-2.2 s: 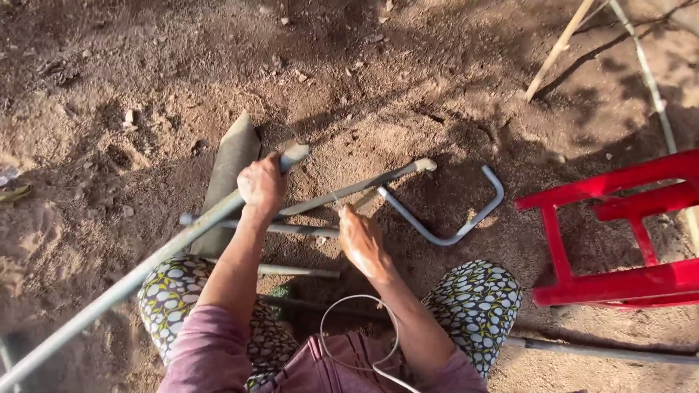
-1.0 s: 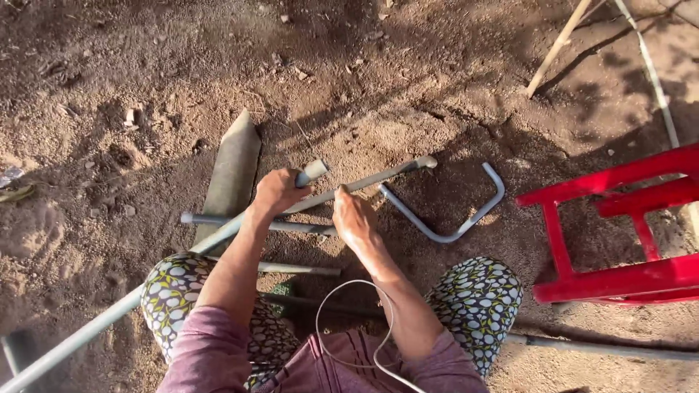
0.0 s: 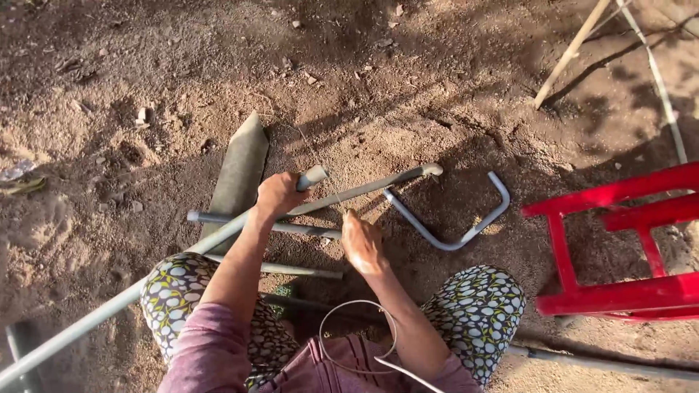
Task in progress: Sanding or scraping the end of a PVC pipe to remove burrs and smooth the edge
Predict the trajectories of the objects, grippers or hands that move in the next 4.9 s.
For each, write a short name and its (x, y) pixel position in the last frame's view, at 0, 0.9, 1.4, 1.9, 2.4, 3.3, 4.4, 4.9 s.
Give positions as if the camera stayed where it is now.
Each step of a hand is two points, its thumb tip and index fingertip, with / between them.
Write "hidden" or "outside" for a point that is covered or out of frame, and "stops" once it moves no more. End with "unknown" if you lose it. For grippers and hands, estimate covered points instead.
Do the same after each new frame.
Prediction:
long gray PVC pipe: (167, 272) (171, 274) (169, 274) (166, 273) (165, 261) (157, 262) (164, 262) (175, 255)
thin hacksaw blade: (322, 172) (327, 172) (322, 166) (328, 173) (328, 168) (317, 166) (326, 169) (340, 176)
left hand: (311, 198)/(299, 191) (313, 192)/(301, 188) (303, 189)/(295, 177) (311, 185)/(300, 181) (305, 184)/(290, 178) (286, 169)/(279, 160) (300, 184)/(295, 175) (310, 188)/(304, 188)

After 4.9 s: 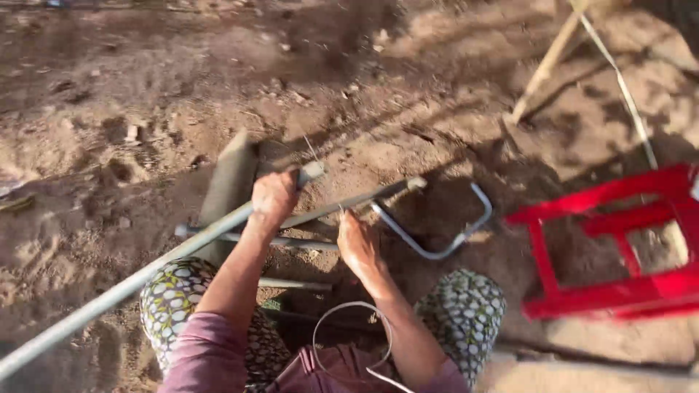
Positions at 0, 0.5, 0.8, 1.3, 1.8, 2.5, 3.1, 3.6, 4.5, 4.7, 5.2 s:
long gray PVC pipe: (163, 263) (169, 262) (171, 250) (197, 270) (184, 279) (161, 270) (178, 278) (162, 277) (169, 278) (162, 272) (166, 277)
thin hacksaw blade: (325, 177) (340, 154) (349, 163) (348, 188) (345, 193) (345, 169) (345, 173) (342, 177) (342, 172) (342, 169) (335, 177)
left hand: (297, 190)/(291, 190) (316, 173)/(313, 171) (318, 178)/(313, 170) (327, 198)/(315, 196) (324, 207)/(311, 202) (318, 188)/(308, 182) (323, 199)/(315, 191) (316, 191)/(311, 186) (330, 201)/(322, 195) (322, 197)/(314, 191) (310, 191)/(302, 180)
right hand: (347, 215)/(341, 217) (358, 193)/(358, 188) (362, 206)/(361, 205) (357, 219)/(356, 215) (354, 223)/(355, 217) (352, 202)/(355, 197) (354, 204)/(356, 201) (354, 214)/(356, 211) (353, 200)/(353, 202) (354, 210)/(354, 209) (354, 216)/(353, 215)

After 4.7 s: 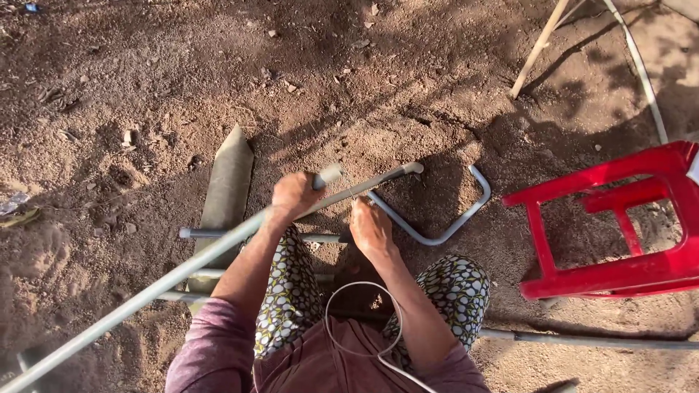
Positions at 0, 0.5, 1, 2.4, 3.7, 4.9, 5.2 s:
long gray PVC pipe: (174, 276) (178, 281) (169, 262) (185, 251) (178, 251) stops
thin hacksaw blade: (343, 169) (336, 177) (338, 167) (357, 169) (342, 155) stops
left hand: (325, 197)/(316, 191) (312, 192)/(304, 181) (308, 180)/(305, 171) (327, 184)/(324, 175) (323, 179)/(318, 169) stops

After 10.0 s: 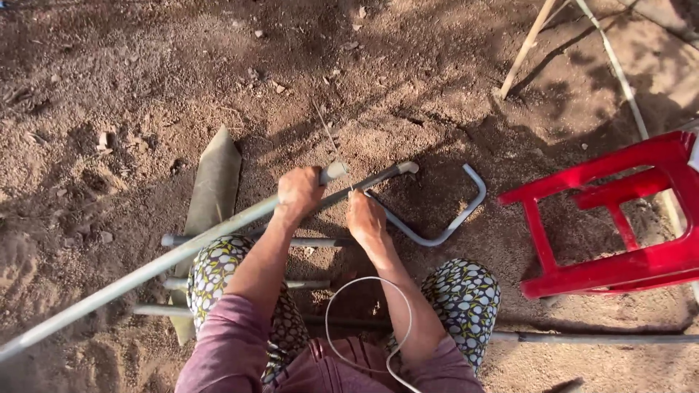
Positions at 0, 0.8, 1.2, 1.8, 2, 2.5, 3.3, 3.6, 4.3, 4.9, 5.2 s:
long gray PVC pipe: (175, 257) (169, 251) (170, 250) (173, 237) (174, 247) (175, 250) (177, 250) (175, 247) (175, 252) stops
left hand: (317, 189)/(310, 183) (313, 183)/(309, 172) (313, 183)/(310, 170) (318, 173)/(308, 163) (318, 178)/(307, 174) (322, 181)/(317, 169) (320, 179)/(316, 167) (321, 180)/(315, 171) (320, 183)/(316, 176) stops
right hand: (355, 202)/(353, 204) (353, 214)/(358, 197) (360, 215)/(361, 203) (363, 219)/(361, 205) (367, 223)/(366, 205) (365, 216)/(370, 206) (357, 204)/(361, 197) (354, 192)/(357, 188) (355, 202)/(359, 196) (356, 193)/(356, 194) (354, 196)/(355, 196)

